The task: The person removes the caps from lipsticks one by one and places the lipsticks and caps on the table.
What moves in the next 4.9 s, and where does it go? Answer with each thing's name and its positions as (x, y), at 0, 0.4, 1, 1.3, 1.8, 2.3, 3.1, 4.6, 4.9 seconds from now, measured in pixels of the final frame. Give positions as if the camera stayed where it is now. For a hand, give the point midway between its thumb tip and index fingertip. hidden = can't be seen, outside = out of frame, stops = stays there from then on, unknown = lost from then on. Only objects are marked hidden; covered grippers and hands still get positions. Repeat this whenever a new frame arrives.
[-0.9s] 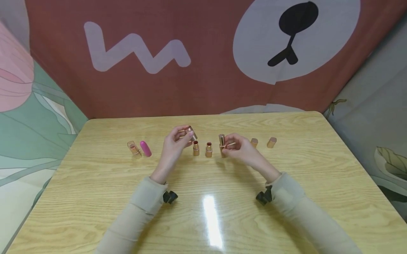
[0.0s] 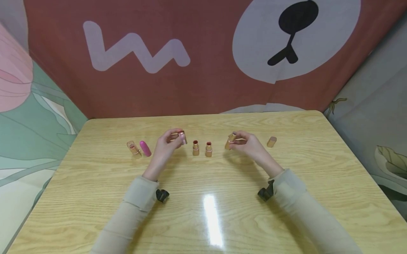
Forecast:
rose-gold lipstick cap: (182, 138) (182, 140) (181, 142) (181, 144) (182, 146) (181, 148) stops
left hand: (184, 133) (185, 137) (184, 140) (184, 142) (185, 144) stops

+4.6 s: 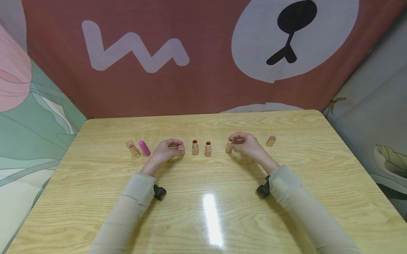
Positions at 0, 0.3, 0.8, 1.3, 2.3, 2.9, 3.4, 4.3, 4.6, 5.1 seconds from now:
clear peach lipstick cap: (131, 147) (131, 147) (131, 147) (131, 147) (131, 147) (131, 147) (131, 147) (119, 135) (124, 128) (151, 128)
shiny gold lipstick base: (135, 153) (135, 153) (135, 153) (135, 153) (135, 153) (136, 152) (136, 153) (128, 140) (135, 132) (162, 134)
left hand: (185, 147) (184, 146) (183, 143) (167, 136) (130, 137) (132, 145) (134, 146) (119, 133) (123, 127) (151, 126)
right hand: (231, 142) (231, 143) (231, 142) (231, 143) (231, 142) (233, 139) (237, 136) (240, 128) (238, 124) (225, 126)

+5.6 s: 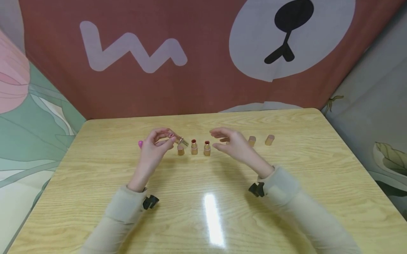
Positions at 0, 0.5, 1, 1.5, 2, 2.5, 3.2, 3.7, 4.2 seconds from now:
clear peach lipstick cap: (174, 136) (187, 142) (194, 143) (195, 142) (195, 143) (192, 138) (185, 137) (175, 138) (161, 138)
shiny gold lipstick base: (182, 141) (196, 148) (201, 151) (202, 152) (202, 152) (203, 151) (209, 148) (217, 143) (225, 137)
left hand: (173, 134) (187, 138) (196, 140) (195, 140) (196, 139) (190, 134) (185, 133) (173, 132) (160, 133)
right hand: (213, 138) (206, 148) (203, 150) (202, 150) (203, 151) (204, 153) (210, 151) (218, 145) (227, 139)

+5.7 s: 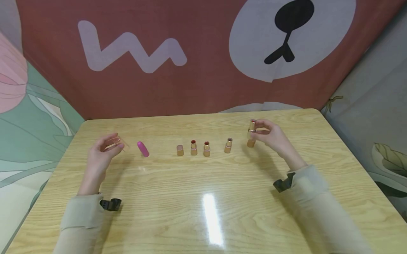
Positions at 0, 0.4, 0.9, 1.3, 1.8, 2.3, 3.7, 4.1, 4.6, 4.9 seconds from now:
clear peach lipstick cap: (123, 143) (124, 147) (126, 150) (128, 152) (129, 154) stops
shiny gold lipstick base: (252, 130) (262, 128) (272, 127) (279, 128) (282, 132) (284, 137) stops
left hand: (123, 138) (125, 141) (128, 145) (129, 147) (130, 150) (132, 151) (133, 152) (131, 149) (133, 145) (134, 144)
right hand: (253, 129) (263, 127) (275, 126) (282, 126) (285, 130) (285, 135) (287, 137) (286, 138) (289, 137) (292, 136)

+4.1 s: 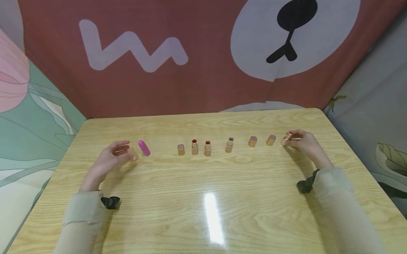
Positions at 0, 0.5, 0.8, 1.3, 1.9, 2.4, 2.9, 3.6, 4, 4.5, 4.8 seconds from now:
left hand: (132, 148) (135, 145) (135, 143) (132, 141) (139, 139) (144, 141) (145, 143) (147, 143) (151, 143) stops
right hand: (288, 137) (291, 137) (294, 135) (302, 125) (276, 121) (257, 126) (250, 130) (243, 130) (240, 131) (231, 133) (226, 136)

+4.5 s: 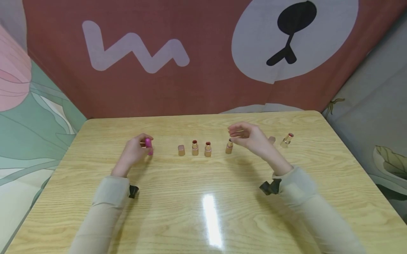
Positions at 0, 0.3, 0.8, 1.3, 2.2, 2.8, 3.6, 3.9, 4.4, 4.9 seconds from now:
pink lipstick cap: (149, 144) (149, 144) (150, 140) (161, 139) (187, 147) (191, 148) (186, 141) (178, 140) (166, 140) (160, 140)
pink lipstick base: (151, 152) (152, 153) (156, 149) (169, 147) (194, 157) (198, 156) (200, 157) (204, 155) (212, 152) (225, 145)
left hand: (153, 144) (153, 144) (155, 140) (166, 139) (193, 149) (197, 149) (192, 142) (182, 139) (170, 138) (165, 137)
right hand: (231, 134) (226, 137) (213, 144) (206, 151) (197, 156) (197, 155) (201, 159) (204, 158) (212, 153) (225, 143)

